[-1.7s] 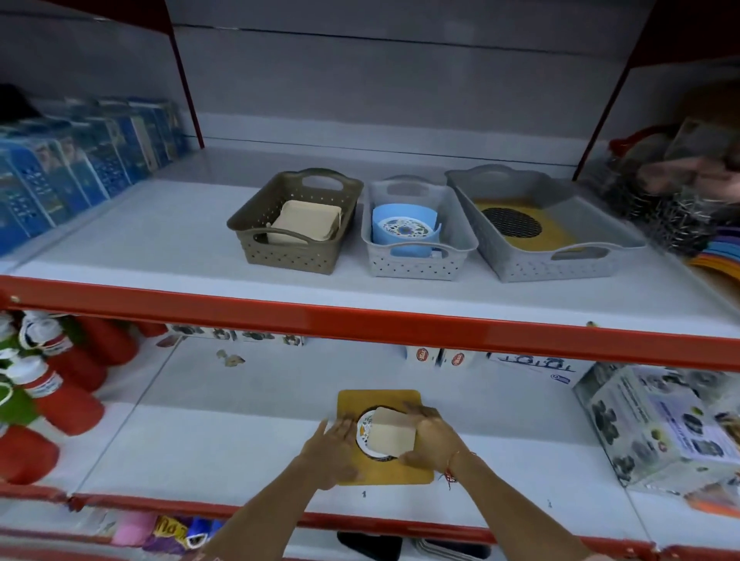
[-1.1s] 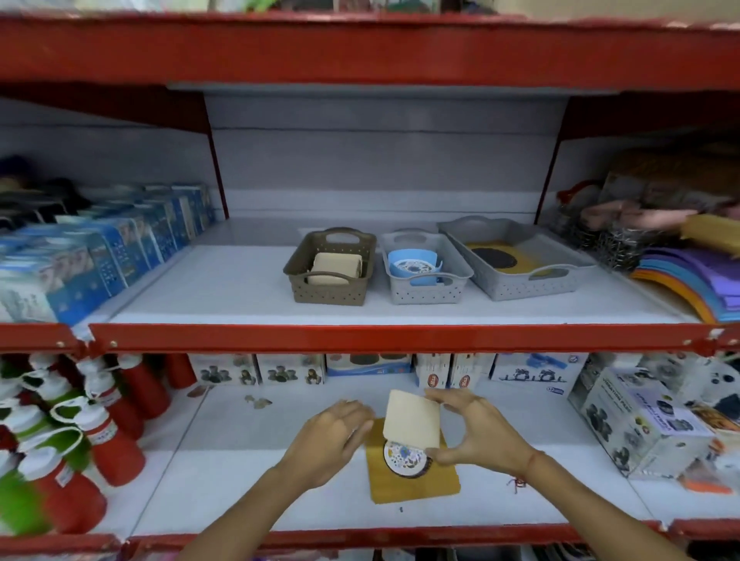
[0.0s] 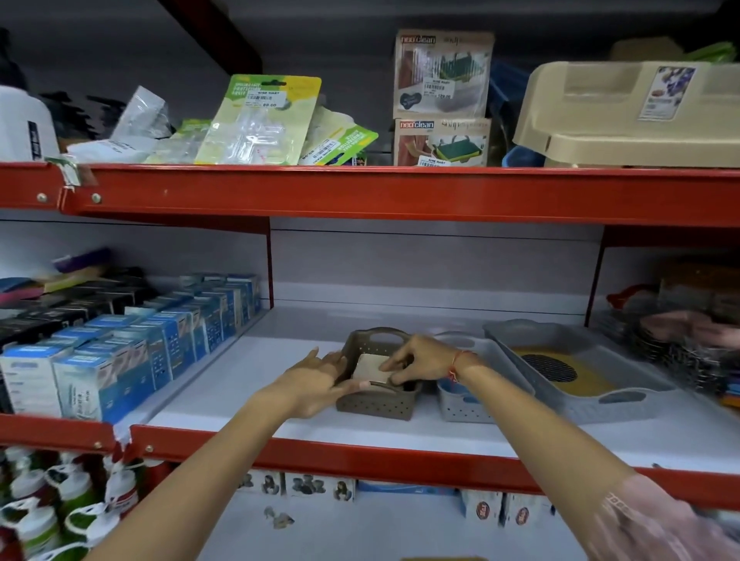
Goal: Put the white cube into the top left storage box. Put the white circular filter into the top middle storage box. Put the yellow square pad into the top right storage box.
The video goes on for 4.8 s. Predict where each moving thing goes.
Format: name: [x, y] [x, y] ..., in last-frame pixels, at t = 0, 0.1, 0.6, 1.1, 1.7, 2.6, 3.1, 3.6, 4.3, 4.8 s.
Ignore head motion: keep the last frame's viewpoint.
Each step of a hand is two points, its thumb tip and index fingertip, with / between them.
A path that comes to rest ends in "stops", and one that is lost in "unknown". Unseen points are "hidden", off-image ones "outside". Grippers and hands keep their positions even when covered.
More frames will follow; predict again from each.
white round patterned filter: outside outside outside outside outside [493, 535] [486, 357] [458, 374] [468, 380] [468, 380]
yellow square pad with black mesh: [443, 559] [443, 559] [443, 559] [443, 559] [443, 559] [443, 559] [443, 559] [443, 559] [443, 559] outside
left hand: [367, 380]/[360, 353] [368, 380]/[359, 355] [377, 377]/[362, 353] [428, 544]/[430, 516] outside [456, 525]/[452, 503] [464, 381]/[450, 357] [458, 389]/[443, 380] [447, 545]/[448, 542] outside
right hand: [388, 381]/[381, 369] [387, 377]/[382, 371] [393, 347]/[384, 346] [470, 527]/[474, 549] outside outside/[492, 506] [479, 375]/[492, 353] [459, 367]/[483, 393] [502, 533]/outside outside

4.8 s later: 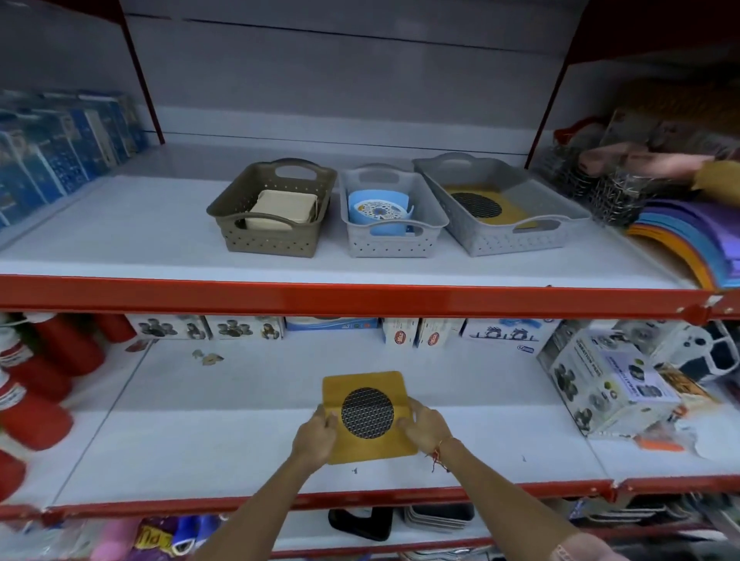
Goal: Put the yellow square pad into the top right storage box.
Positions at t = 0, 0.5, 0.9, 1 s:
yellow square pad with black mesh: [368, 414] [367, 418] [377, 462] [391, 464]
left hand: [333, 410]/[323, 404] [318, 450]/[310, 414] [305, 495]/[295, 445] [307, 495]/[301, 432]
right hand: [398, 418]/[407, 406] [406, 434]/[409, 405] [441, 475]/[439, 428] [466, 472]/[461, 416]

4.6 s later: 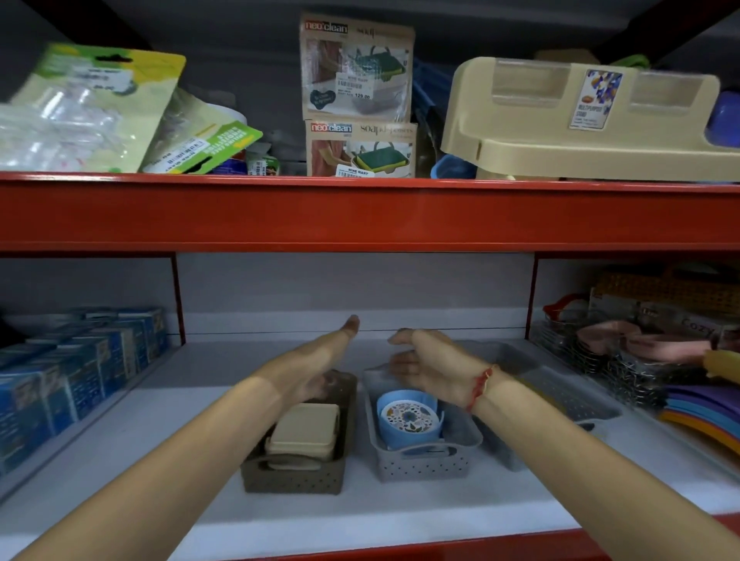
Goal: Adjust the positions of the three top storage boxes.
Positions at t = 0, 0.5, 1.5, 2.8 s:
brown perforated storage basket: [301, 437] [297, 440] [304, 444] [318, 486]
small light grey storage basket: [420, 428] [420, 428] [421, 441] [466, 486]
large grey storage basket: [538, 400] [538, 400] [538, 400] [559, 438]
right hand: [390, 343]/[384, 344] [329, 380]/[326, 398] [402, 462]/[386, 456] [559, 477]/[549, 478]

